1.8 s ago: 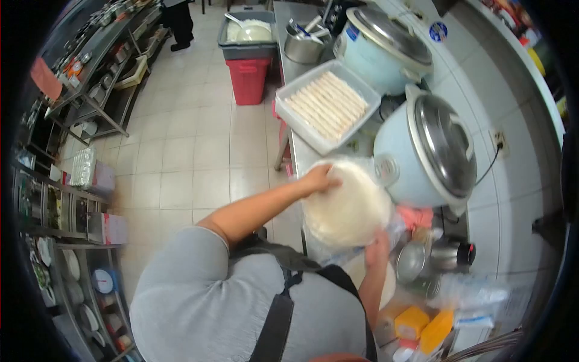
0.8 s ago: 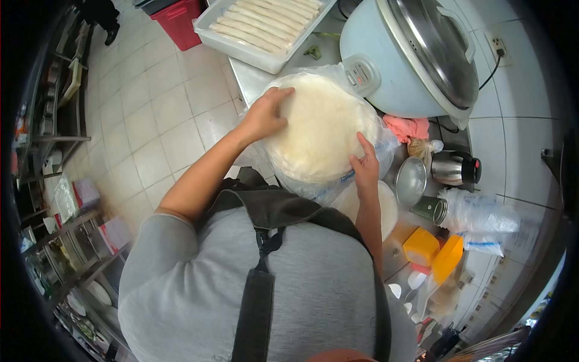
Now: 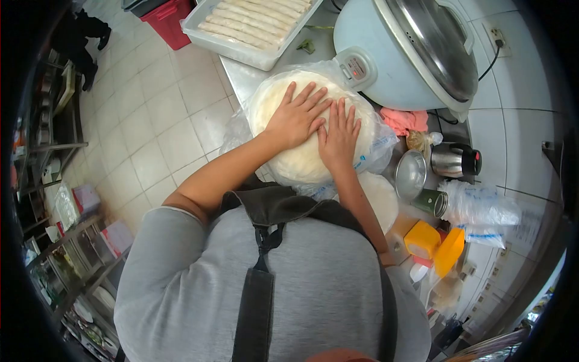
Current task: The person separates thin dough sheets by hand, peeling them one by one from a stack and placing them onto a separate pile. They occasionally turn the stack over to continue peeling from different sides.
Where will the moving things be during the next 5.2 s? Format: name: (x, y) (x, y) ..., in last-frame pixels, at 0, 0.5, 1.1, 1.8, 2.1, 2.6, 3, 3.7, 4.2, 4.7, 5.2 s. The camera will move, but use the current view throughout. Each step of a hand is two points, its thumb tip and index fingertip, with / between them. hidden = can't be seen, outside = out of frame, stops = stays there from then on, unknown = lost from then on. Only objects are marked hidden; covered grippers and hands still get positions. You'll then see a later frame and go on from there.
thin stack of round dough sheets: (373, 200) (373, 200) (359, 203) (393, 227) (403, 160) (312, 134) (317, 130) (311, 126) (313, 129) (313, 128) (308, 125)
left hand: (323, 118)/(329, 97) (322, 126)/(330, 103) (332, 137)/(337, 109) (328, 155)/(337, 128) (319, 115)/(336, 120) (275, 131)/(280, 127) (295, 126)/(299, 125) (295, 145)/(293, 141) (294, 139)/(297, 143) (302, 150)/(302, 150) (293, 146)/(293, 146)
right hand: (321, 123)/(336, 100) (324, 148)/(342, 127) (376, 184)/(384, 172) (416, 226)/(425, 213) (455, 198)/(458, 180) (352, 177)/(371, 166) (297, 156)/(305, 141) (294, 161)/(303, 142) (303, 165)/(309, 154) (305, 160)/(310, 157) (316, 145)/(315, 145)

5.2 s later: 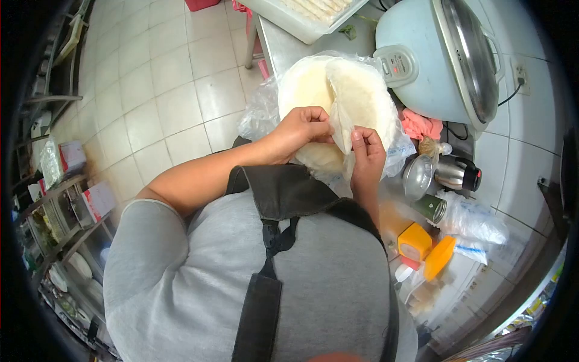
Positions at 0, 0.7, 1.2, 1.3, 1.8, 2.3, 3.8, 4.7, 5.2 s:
thin stack of round dough sheets: (351, 109) (385, 118) (358, 113) (344, 110) (335, 118) (336, 111) (359, 126) (334, 150) (333, 137)
single translucent dough sheet: hidden hidden hidden hidden hidden hidden (388, 153) (381, 142) (376, 144)
left hand: (332, 126)/(331, 125) (399, 106)/(402, 98) (358, 119)/(375, 86) (328, 126)/(328, 80) (332, 133)/(314, 100) (335, 138)/(345, 128) (366, 132)/(374, 93) (341, 126)/(355, 106) (348, 109)/(361, 96)
right hand: (354, 130)/(352, 130) (416, 107)/(449, 82) (363, 149)/(367, 122) (345, 155)/(350, 128) (342, 159)/(352, 135) (322, 150)/(345, 136) (399, 111)/(397, 94) (388, 105)/(399, 96) (390, 110)/(395, 102)

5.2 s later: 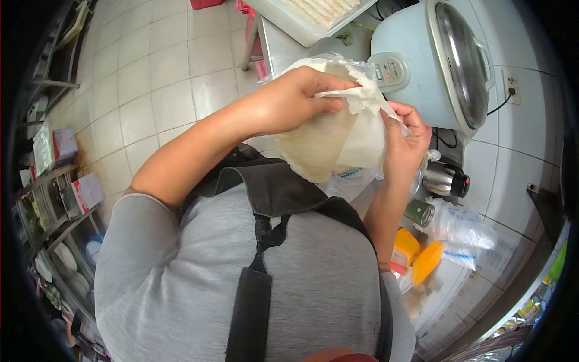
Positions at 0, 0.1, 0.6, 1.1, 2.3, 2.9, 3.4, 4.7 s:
thin stack of round dough sheets: (326, 131) (328, 130) (339, 127) (343, 123) (333, 119) (330, 120) (349, 99) (204, 70)
single translucent dough sheet: (366, 140) (364, 144) (368, 134) (372, 130) (364, 127) (367, 134) (363, 156) (395, 140)
left hand: (341, 104)/(354, 94) (346, 106)/(360, 96) (349, 107)/(361, 95) (346, 109)/(367, 88) (346, 101)/(348, 86) (346, 93)/(358, 90) (357, 136)/(357, 91) (172, 9)/(197, 1)
right hand: (381, 108)/(385, 102) (369, 110)/(382, 95) (389, 104)/(395, 87) (392, 109)/(392, 91) (366, 113)/(365, 100) (387, 97)/(401, 79) (377, 120)/(381, 111) (451, 134)/(440, 119)

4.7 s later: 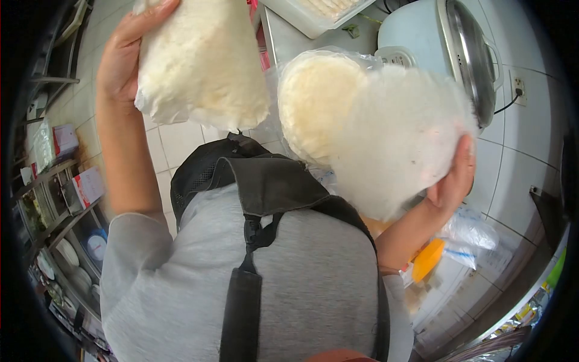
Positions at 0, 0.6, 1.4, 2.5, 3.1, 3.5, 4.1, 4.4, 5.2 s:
thin stack of round dough sheets: (204, 63) (199, 55) (326, 109) (348, 110) (346, 109) (342, 108) (345, 111) (345, 116) (340, 138)
single translucent dough sheet: (403, 138) (337, 103) hidden hidden hidden hidden hidden hidden hidden
left hand: (169, 0)/outside (175, 3)/(193, 3) (297, 69)/(304, 76) (340, 126)/(340, 109) (335, 112)/(333, 110) (331, 113)/(323, 110) (341, 120)/(331, 110) (340, 116)/(328, 114) (356, 130)/(341, 118)
right hand: (460, 135)/(449, 118) (367, 131)/(381, 115) (380, 139)/(367, 123) (351, 118)/(345, 115) (343, 120)/(340, 117) (345, 121)/(341, 119) (353, 124)/(348, 119) (351, 124)/(345, 122) (356, 112)/(360, 110)

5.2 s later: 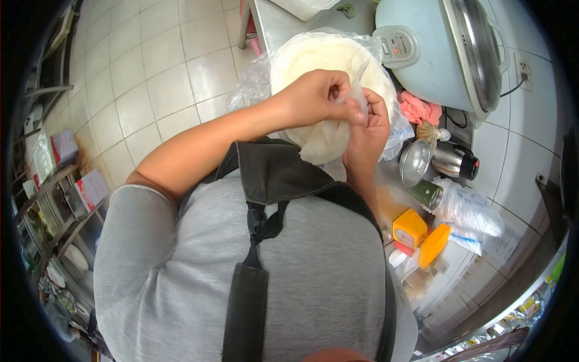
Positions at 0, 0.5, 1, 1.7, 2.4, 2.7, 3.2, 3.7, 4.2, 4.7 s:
thin stack of round dough sheets: (339, 125) (351, 138) (353, 127) (353, 138) (360, 142) (356, 130) (355, 125) (356, 129) (349, 118) (354, 117)
left hand: (356, 116)/(339, 104) (356, 114)/(354, 110) (363, 98)/(343, 92) (350, 103)/(342, 94) (356, 118)/(344, 112) (357, 105)/(346, 96) (360, 88)/(351, 83) (372, 74)/(391, 58) (375, 87)/(362, 53) (380, 95)/(386, 86)
right hand: (355, 97)/(359, 94) (372, 97)/(385, 87) (376, 101)/(376, 87) (367, 96)/(386, 78) (385, 96)/(395, 76) (404, 92)/(408, 85) (404, 89)/(402, 82) (396, 92)/(400, 85) (389, 91)/(394, 75) (405, 84)/(415, 70)

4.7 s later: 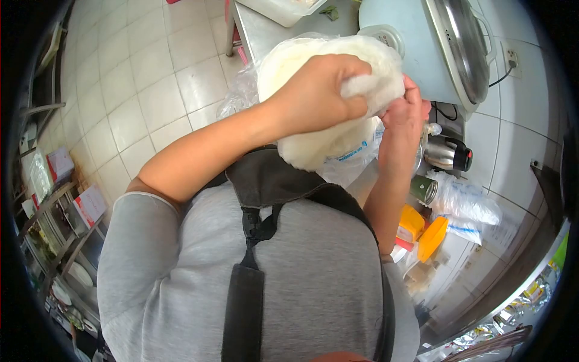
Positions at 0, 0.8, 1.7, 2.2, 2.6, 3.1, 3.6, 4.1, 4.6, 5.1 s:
thin stack of round dough sheets: (339, 122) (337, 103) (320, 105) (334, 102) (332, 99) (332, 83) (325, 104) (301, 67) hidden hidden
single translucent dough sheet: hidden (377, 97) (379, 112) (377, 107) (381, 92) (387, 98) (378, 98) (392, 116) (396, 144) (343, 84)
left hand: (364, 98)/(369, 89) (366, 84)/(361, 68) (334, 76)/(332, 59) (339, 85)/(356, 67) (344, 64)/(354, 57) (339, 64)/(338, 68) (344, 71)/(354, 61) (274, 20)/(291, 24) unknown
right hand: (388, 86)/(397, 71) (370, 96)/(370, 84) (392, 89)/(401, 81) (388, 99)/(396, 90) (403, 79)/(409, 78) (404, 98)/(406, 93) (368, 83)/(378, 64) (422, 105)/(425, 96) (423, 133)/(427, 121) (384, 111)/(400, 80)

